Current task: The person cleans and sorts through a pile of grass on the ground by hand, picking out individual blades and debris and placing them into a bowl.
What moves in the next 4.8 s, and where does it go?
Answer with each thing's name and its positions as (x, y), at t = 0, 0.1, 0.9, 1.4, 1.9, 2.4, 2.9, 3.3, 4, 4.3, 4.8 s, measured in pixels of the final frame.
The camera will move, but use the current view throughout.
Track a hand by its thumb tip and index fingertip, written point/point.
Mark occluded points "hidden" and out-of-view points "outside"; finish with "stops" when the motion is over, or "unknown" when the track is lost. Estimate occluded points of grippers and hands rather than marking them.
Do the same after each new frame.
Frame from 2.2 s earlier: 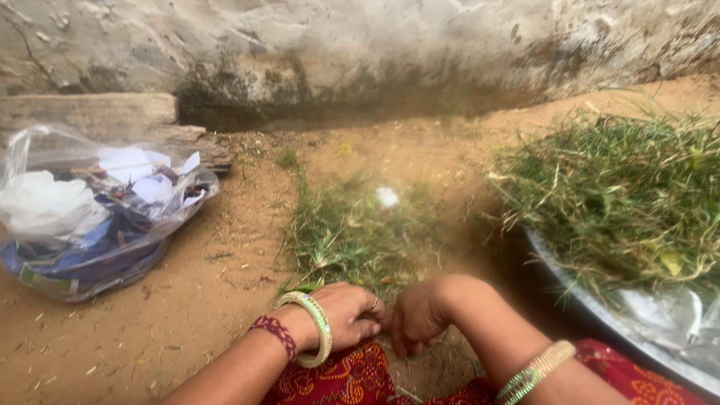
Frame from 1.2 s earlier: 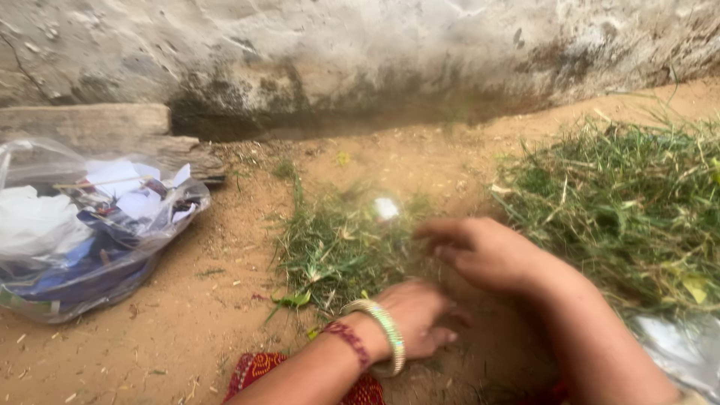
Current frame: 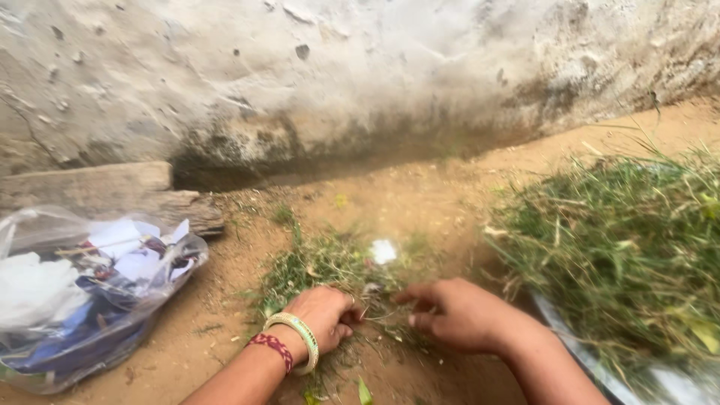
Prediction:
pile of loose grass: (326, 276) (330, 279) (329, 288) (338, 286) (324, 286) (356, 301) stops
small yellow-green leaf: (313, 397) (313, 397) (313, 397) (313, 397) (313, 397) (313, 397) (313, 397) (306, 297) (414, 219) (622, 193) hidden
left hand: (344, 330)/(353, 323) (357, 341)/(367, 332) (382, 404)/(398, 404) (316, 338)/(330, 337) (308, 345)/(322, 339) (282, 309)/(292, 290) (294, 321)/(302, 309) (304, 340)/(315, 315) (345, 278)/(347, 224) (345, 285)/(351, 231) (344, 294)/(352, 241)
right hand: (409, 322)/(394, 296) (407, 322)/(398, 299) (403, 327)/(387, 305) (388, 347)/(383, 350) (360, 357)/(339, 317) (360, 297)/(356, 283) (327, 370)/(320, 349) (327, 309)/(332, 311) (421, 240)/(426, 242) (605, 223)/(608, 213) (641, 281)/(639, 262)

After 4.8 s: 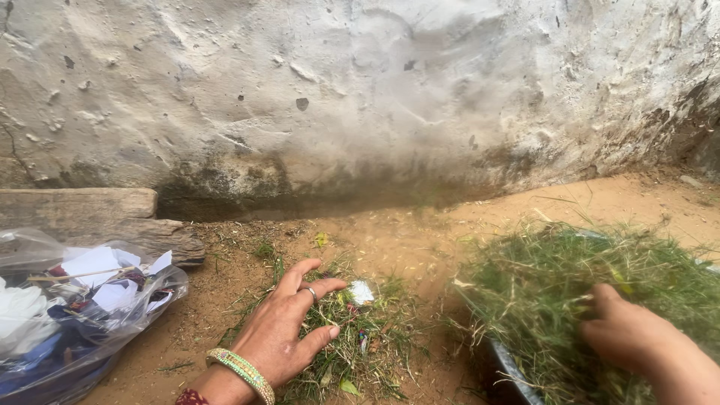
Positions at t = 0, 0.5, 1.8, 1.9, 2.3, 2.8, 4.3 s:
small tuft of grass stems: hidden hidden (314, 375) (320, 355) (328, 314) (350, 304) hidden
left hand: (335, 334)/(345, 283) (321, 342)/(327, 302) (312, 385)/(311, 372) (317, 364)/(320, 353) (329, 337)/(331, 321) (348, 321)/(338, 317) (361, 362)/(366, 303)
right hand: (593, 329)/(592, 311) (463, 261)/(472, 237) (332, 374)/(319, 366) (332, 346)/(321, 334) (331, 317)/(330, 302) (355, 309)/(349, 301) (525, 329)/(518, 303)

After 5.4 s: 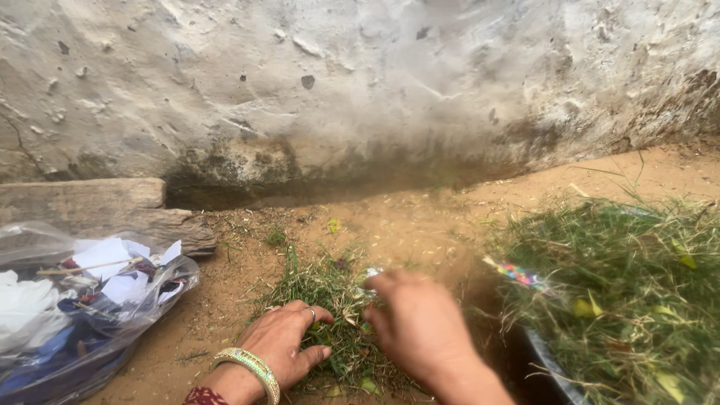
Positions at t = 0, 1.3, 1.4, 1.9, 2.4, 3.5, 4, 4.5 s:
pile of loose grass: (338, 321) (338, 321) (338, 321) (338, 321) (338, 321) (361, 334) (366, 370) (366, 370)
tangled clump of grass: (349, 309) (389, 297) (396, 292) (534, 256) (575, 284) hidden hidden hidden
sprig of broad green leaves: hidden hidden hidden hidden (382, 331) (365, 329) (341, 312) (372, 260)
left hand: (327, 354)/(327, 321) (319, 329)/(318, 325) (319, 331)/(318, 319) (343, 322)/(346, 252) (345, 334)/(353, 269) (340, 356)/(347, 303) (316, 324)/(341, 288) (345, 314)/(343, 255)
right hand: (366, 311)/(366, 282) (431, 256)/(422, 250) (440, 250)/(432, 245) (591, 218)/(567, 199) (620, 309)/(597, 285) (394, 340)/(385, 317) (362, 310)/(355, 292) (390, 282)/(386, 263)

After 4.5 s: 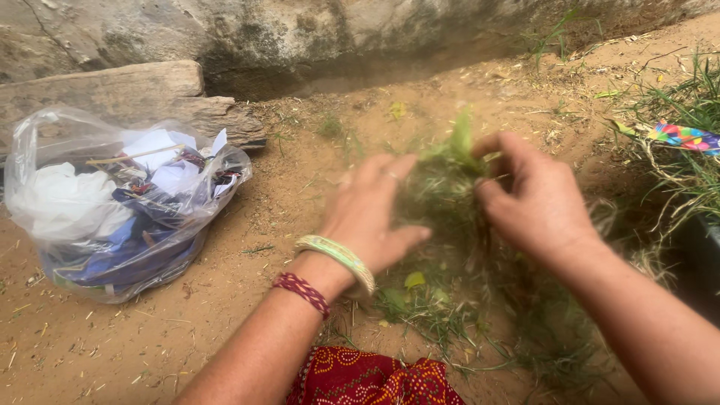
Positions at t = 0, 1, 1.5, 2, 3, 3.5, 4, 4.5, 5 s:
sprig of broad green leaves: (461, 152) (426, 165) (459, 152) (500, 138) (504, 138) (493, 91) (622, 113) (704, 128) outside
left hand: (422, 221)/(419, 148) (437, 236)/(428, 203) (430, 224)/(424, 237) (419, 216)/(416, 211) (454, 220)/(421, 240) (420, 230)/(418, 189) (424, 230)/(427, 188) (430, 241)/(431, 198) (425, 255)/(433, 210)
right hand: (482, 183)/(476, 160) (430, 201)/(426, 181) (442, 189)/(427, 175) (461, 163)/(442, 174) (491, 165)/(477, 173) (482, 144)/(462, 140) (657, 128)/(636, 113) outside outside

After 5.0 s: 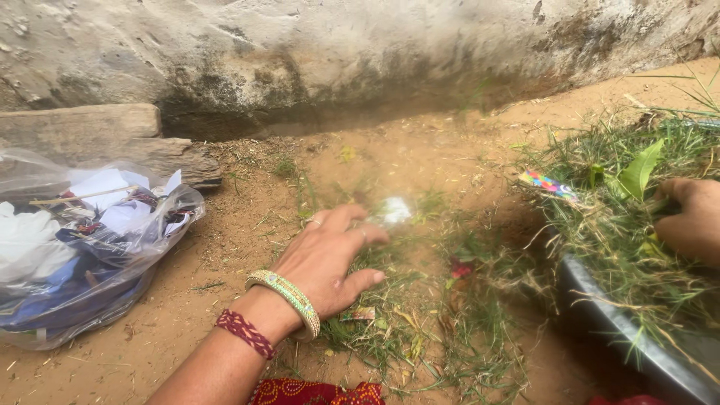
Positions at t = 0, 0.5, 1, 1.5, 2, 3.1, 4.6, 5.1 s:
pile of loose grass: (405, 304) (405, 304) (405, 304) (405, 304) (405, 304) (405, 304) (405, 304) (389, 237)
sprig of broad green leaves: (636, 174) (633, 163) (679, 122) (650, 152) stops
left hand: (379, 281)/(386, 238) (381, 285)/(388, 244) (381, 291)/(389, 249) (379, 286)/(387, 243) (376, 275)/(385, 231) (372, 283)/(377, 245) (535, 354)/(539, 288) (423, 293)/(447, 270)
right hand: (665, 223)/(659, 205) (651, 216)/(650, 193) (679, 154)/(683, 129) (633, 205)/(641, 160) (622, 214)/(615, 166) (586, 199)/(604, 176) (547, 231)/(587, 195) (556, 228)/(577, 213)

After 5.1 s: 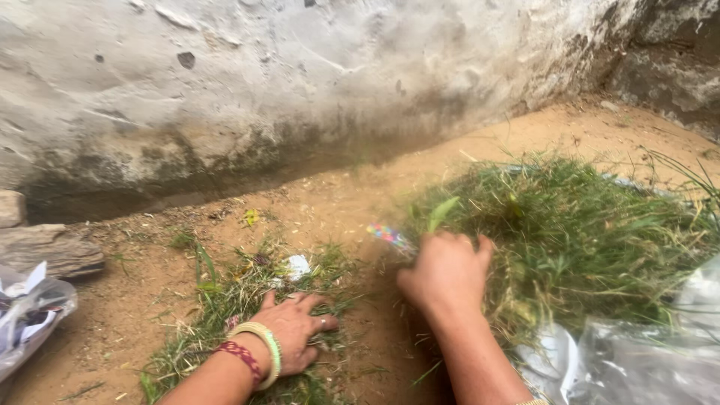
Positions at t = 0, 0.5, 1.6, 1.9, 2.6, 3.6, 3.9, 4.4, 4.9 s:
pile of loose grass: (242, 321) (232, 348) (211, 330) (226, 332) (210, 320) (215, 325) (237, 348) (201, 345) (224, 354)
white paper scrap: (296, 268) (296, 268) (296, 268) (288, 287) (273, 289) (273, 326) (273, 338) (265, 331) hidden
left hand: (310, 356)/(336, 326) (276, 357)/(289, 315) (223, 392)/(249, 370) (286, 305)/(298, 284) (365, 295)/(359, 254) (308, 307)/(302, 259) (301, 336)/(309, 304) (375, 336)/(393, 297) (271, 362)/(285, 342)
right hand: (412, 274)/(428, 257) (347, 242)/(335, 214) (301, 301)/(288, 260) (394, 211)/(386, 193) (384, 220)/(376, 211) (379, 236)/(369, 234) (372, 233)/(366, 232) (395, 259)/(403, 223) (431, 276)/(417, 216)

